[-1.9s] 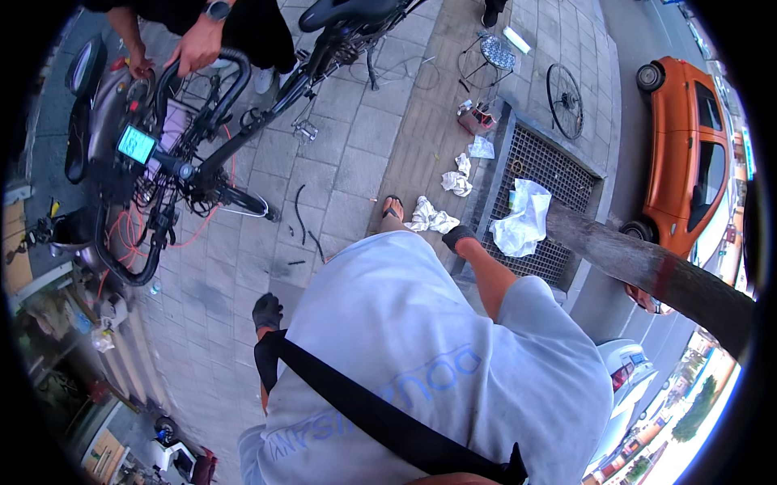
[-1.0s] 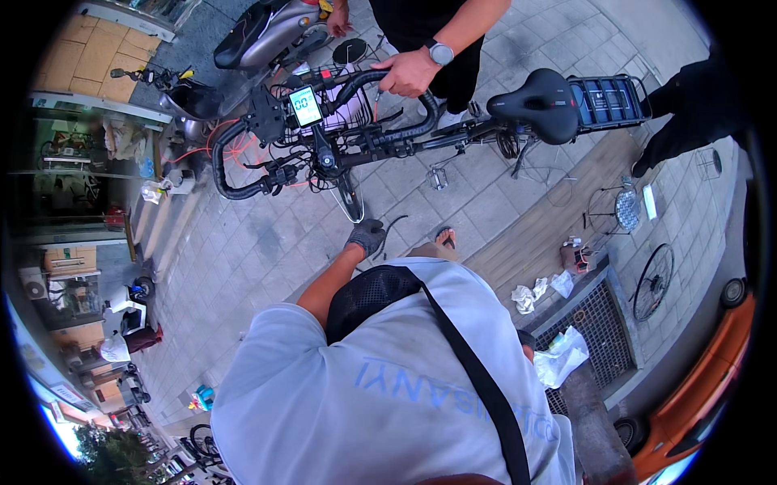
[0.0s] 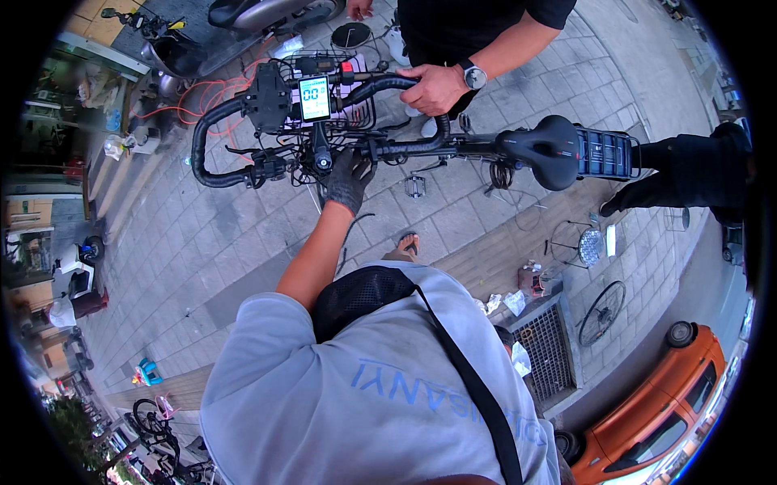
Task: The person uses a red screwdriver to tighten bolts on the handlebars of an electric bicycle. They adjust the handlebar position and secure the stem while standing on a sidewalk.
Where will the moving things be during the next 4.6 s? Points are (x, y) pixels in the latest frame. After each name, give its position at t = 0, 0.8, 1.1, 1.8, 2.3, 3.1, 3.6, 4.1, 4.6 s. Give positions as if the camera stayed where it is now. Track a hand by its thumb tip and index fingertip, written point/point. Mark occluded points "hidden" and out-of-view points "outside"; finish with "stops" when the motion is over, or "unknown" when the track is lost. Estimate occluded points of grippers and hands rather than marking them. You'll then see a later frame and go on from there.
left hand: (344, 153)/(350, 149) (354, 132)/(354, 130) (344, 134)/(356, 127) (384, 198)/(383, 202) (459, 240)/(448, 232) (504, 239)/(494, 241) (579, 254)/(570, 258) (591, 241)/(584, 246) (610, 168)/(604, 173)
right hand: (487, 328)/(488, 328) (489, 333)/(488, 335) (483, 326)/(482, 329) (487, 338)/(481, 342) (543, 315)/(540, 320) (595, 270)/(594, 274) (630, 193)/(630, 196) (636, 177)/(636, 178) (623, 120)/(622, 120)

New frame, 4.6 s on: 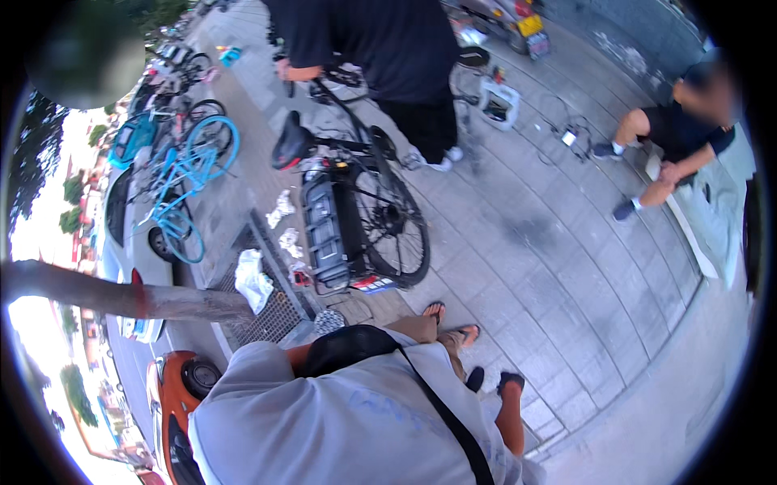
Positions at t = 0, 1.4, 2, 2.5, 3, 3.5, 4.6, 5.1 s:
red-handled screwdriver: hidden hidden (518, 71) (516, 96) (482, 138) (466, 240) (300, 346) (256, 325)
left hand: (367, 300)/(366, 296) (388, 40)/(382, 42) (415, 109)/(410, 113) (468, 137)/(464, 140) (479, 144)/(471, 145) (462, 248)/(456, 247) (295, 350)/(301, 343) (258, 325)/(266, 324)
right hand: (499, 382)/(502, 384) (498, 91)/(499, 90) (524, 67)/(523, 72) (527, 86)/(522, 96) (495, 120)/(491, 136) (485, 220)/(496, 220) (299, 328)/(299, 324) (255, 329)/(248, 322)

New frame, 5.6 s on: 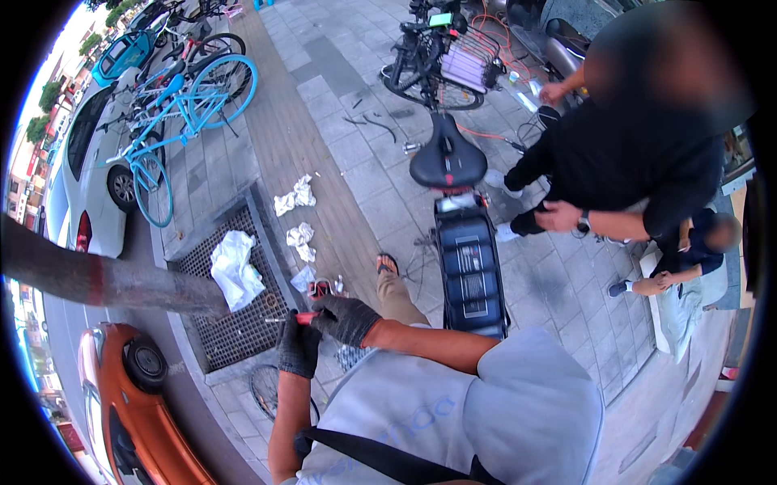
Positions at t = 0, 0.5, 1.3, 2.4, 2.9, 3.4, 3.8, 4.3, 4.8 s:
red-handled screwdriver: (302, 318) (299, 195) (323, 102) (349, 60) (356, 64) (380, 62) (387, 54) (375, 44) (370, 42)
left hand: (289, 316)/(297, 313) (287, 196)/(296, 204) (322, 98)/(331, 102) (345, 49)/(352, 46) (353, 50)/(365, 57) (382, 50)/(390, 58) (384, 44)/(397, 56) (371, 38)/(387, 47) (369, 39)/(387, 46)
right hand: (316, 321)/(321, 312) (313, 194)/(310, 180) (322, 105)/(332, 98) (368, 66)/(357, 65) (358, 68)/(369, 80) (384, 68)/(391, 76) (388, 56)/(394, 56) (376, 49)/(380, 43) (363, 43)/(370, 37)

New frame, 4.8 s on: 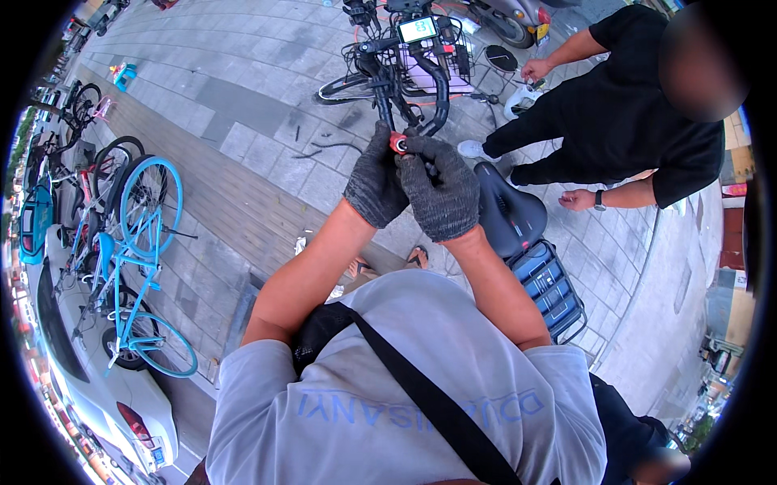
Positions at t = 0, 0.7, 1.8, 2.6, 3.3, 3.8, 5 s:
red-handled screwdriver: (398, 143) (390, 139) (390, 134) (340, 118) (349, 127) (333, 116) (351, 122)
left hand: (375, 124)/(414, 132) (371, 121)/(410, 132) (367, 136)/(392, 123) (316, 109)/(335, 98) (322, 122)/(351, 114) (329, 118)/(330, 89) (324, 116)/(342, 100)
right hand: (408, 163)/(409, 146) (399, 153)/(402, 141) (430, 129)/(428, 118) (396, 127)/(378, 127) (391, 132)/(377, 132) (382, 139)/(369, 143) (392, 142)/(380, 142)

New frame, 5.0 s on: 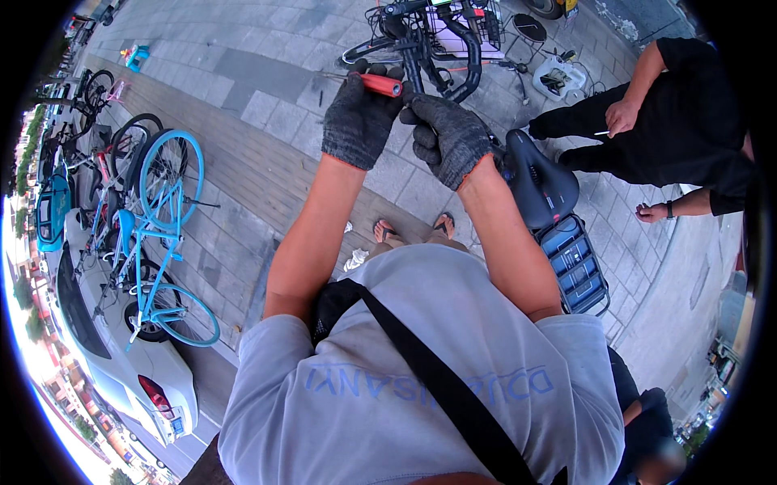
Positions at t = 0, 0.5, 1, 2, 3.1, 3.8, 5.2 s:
red-handled screwdriver: (376, 82) (362, 69) (358, 55) (397, 92) (411, 120) (428, 156) (378, 156)
left hand: (348, 77)/(367, 61) (363, 75)/(359, 37) (361, 64)/(359, 23) (376, 89)/(400, 83) (397, 117)/(414, 118) (420, 130)/(423, 142) (384, 125)/(383, 137)
right hand: (421, 103)/(408, 103) (415, 102)/(400, 102) (410, 94)/(400, 97) (417, 99)/(412, 92) (444, 119)/(433, 110) (440, 110)/(429, 111) (385, 114)/(378, 105)

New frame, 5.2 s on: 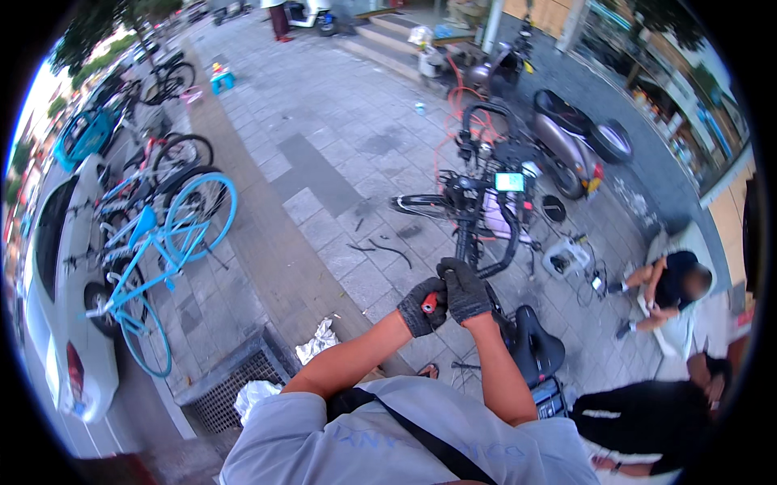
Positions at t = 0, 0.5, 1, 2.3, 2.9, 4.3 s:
red-handled screwdriver: (430, 303) (441, 309) (448, 306) (463, 305) (462, 296) (441, 293)
left hand: (443, 281)/(440, 290) (452, 291)/(453, 300) (467, 283)/(484, 288) (460, 284)/(464, 303) (460, 273)/(462, 289) (445, 276)/(449, 294)
right hand: (450, 274)/(445, 264) (459, 297)/(467, 289) (480, 292)/(477, 292) (483, 316)/(489, 301) (476, 317)/(482, 301) (460, 312)/(461, 305)

